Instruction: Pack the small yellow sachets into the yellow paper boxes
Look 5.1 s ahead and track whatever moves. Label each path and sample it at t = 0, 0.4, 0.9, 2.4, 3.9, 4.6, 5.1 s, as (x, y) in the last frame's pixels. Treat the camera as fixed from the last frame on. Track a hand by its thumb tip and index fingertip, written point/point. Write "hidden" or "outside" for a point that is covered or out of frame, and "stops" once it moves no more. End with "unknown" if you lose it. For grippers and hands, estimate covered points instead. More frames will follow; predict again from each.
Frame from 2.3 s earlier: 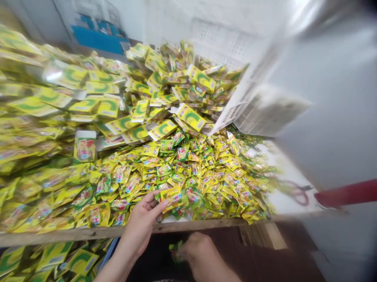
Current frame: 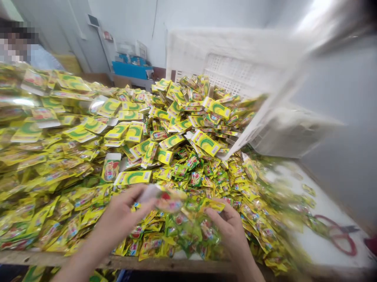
yellow paper box: (164, 199) (180, 218) (180, 234) (181, 238) hidden hidden hidden
small yellow sachet: (213, 206) (191, 207) (183, 222) hidden hidden hidden hidden
left hand: (163, 208)/(165, 203) (179, 220)/(178, 208) (181, 233)/(182, 211) (175, 234)/(178, 225) unknown
right hand: (205, 211)/(204, 205) (187, 212)/(185, 208) (186, 226)/(181, 222) (178, 237)/(182, 232) (221, 212)/(223, 203) (221, 223)/(224, 216) (228, 213)/(233, 215)

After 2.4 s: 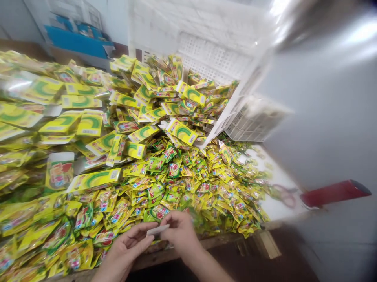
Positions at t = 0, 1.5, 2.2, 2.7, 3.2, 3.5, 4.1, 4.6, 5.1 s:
yellow paper box: (94, 180) (94, 180) (94, 180) (94, 180) (94, 180) (94, 180) (94, 180) (82, 183) (162, 228)
small green and yellow sachet: hidden hidden hidden (218, 200) (191, 206) (176, 207) (183, 209) (176, 211) (170, 212)
right hand: (155, 235)/(159, 229) (200, 200)/(201, 191) (200, 210)/(203, 203) (206, 200)/(211, 201) (187, 209)/(188, 206) (182, 214)/(181, 213) (181, 211)/(185, 215) (174, 212)/(177, 214) (171, 217)/(171, 217)

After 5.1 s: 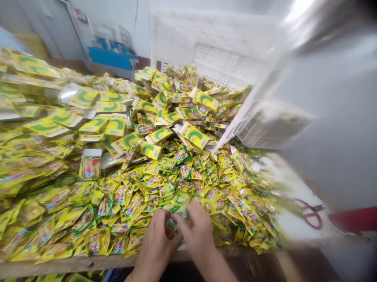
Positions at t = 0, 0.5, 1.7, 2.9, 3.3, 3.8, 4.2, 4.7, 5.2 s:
yellow paper box: (171, 225) (173, 223) (164, 236) (169, 230) (168, 232) hidden hidden hidden hidden
small yellow sachet: hidden hidden hidden hidden hidden hidden (190, 196) (199, 203) (199, 200)
left hand: (179, 227)/(174, 219) (176, 227)/(168, 201) (160, 230)/(165, 222) (164, 234)/(163, 219) (163, 235)/(166, 220) unknown
right hand: (181, 215)/(180, 215) (178, 226)/(175, 224) (164, 232)/(168, 226) (171, 230)/(170, 226) (173, 226)/(170, 225) (180, 201)/(181, 188) (196, 191)/(196, 195) (201, 206)/(201, 196) (198, 198)/(197, 194)

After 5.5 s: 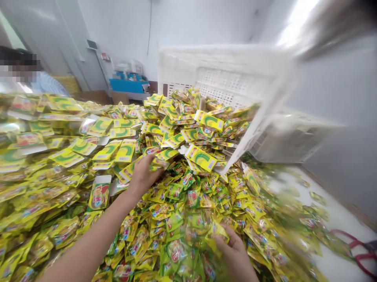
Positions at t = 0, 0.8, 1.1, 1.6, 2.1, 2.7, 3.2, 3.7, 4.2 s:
yellow paper box: (158, 164) (183, 270) (177, 273) (175, 280) outside outside outside outside outside
small yellow sachet: (217, 236) (207, 245) (186, 261) (174, 267) hidden hidden hidden hidden hidden
left hand: (160, 169)/(160, 160) (182, 272)/(183, 254) outside/(181, 269) outside/(182, 273) (176, 278)/(180, 265) outside/(177, 264) outside/(175, 264) (165, 276)/(168, 265) outside/(171, 280)
right hand: (216, 234)/(216, 225) (197, 251)/(199, 245) (192, 270)/(182, 262) (184, 277)/(179, 272) (178, 279)/(167, 265) outside (180, 271)/(179, 263) (172, 275)/(173, 267) outside

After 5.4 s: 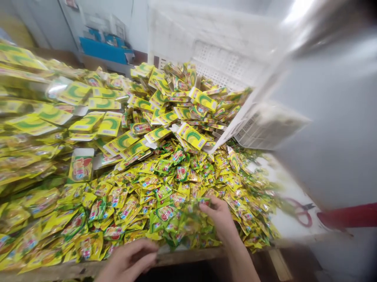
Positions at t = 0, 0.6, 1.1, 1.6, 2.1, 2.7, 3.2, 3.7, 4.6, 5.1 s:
yellow paper box: (120, 143) (120, 143) (119, 143) (121, 149) (143, 178) (154, 233) (151, 233) (155, 240) (156, 241) hidden
small green and yellow sachet: (199, 207) (186, 216) (189, 222) (195, 218) (205, 207) hidden hidden hidden hidden hidden
left hand: (154, 255)/(156, 252) (160, 196)/(162, 197) (124, 153)/(116, 154) (119, 175)/(117, 163) (136, 172)/(137, 165) (159, 241)/(158, 211) (159, 241)/(160, 221) (144, 236)/(154, 226) (153, 242)/(157, 234) unknown
right hand: (199, 205)/(198, 202) (195, 233)/(185, 231) (193, 241)/(187, 236) (204, 222)/(198, 218) (203, 206)/(205, 204) (159, 231)/(154, 226) (146, 243)/(150, 238) (158, 229)/(159, 226) (166, 235)/(159, 230) (204, 191)/(207, 191)

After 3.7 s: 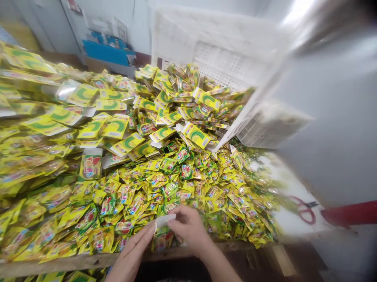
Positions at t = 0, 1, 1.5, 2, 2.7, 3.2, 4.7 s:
yellow paper box: (128, 144) (128, 144) (128, 144) (128, 144) (124, 144) (114, 168) (163, 228)
small yellow sachet: hidden hidden (209, 188) (174, 209) (165, 209) (182, 213) hidden
left hand: (154, 229)/(162, 220) (162, 235)/(166, 227) unknown
right hand: (167, 222)/(167, 220) (174, 227)/(168, 223) (209, 188)/(212, 188) (176, 212)/(176, 212) (177, 221)/(170, 222) (191, 214)/(183, 209) (169, 225)/(165, 226)

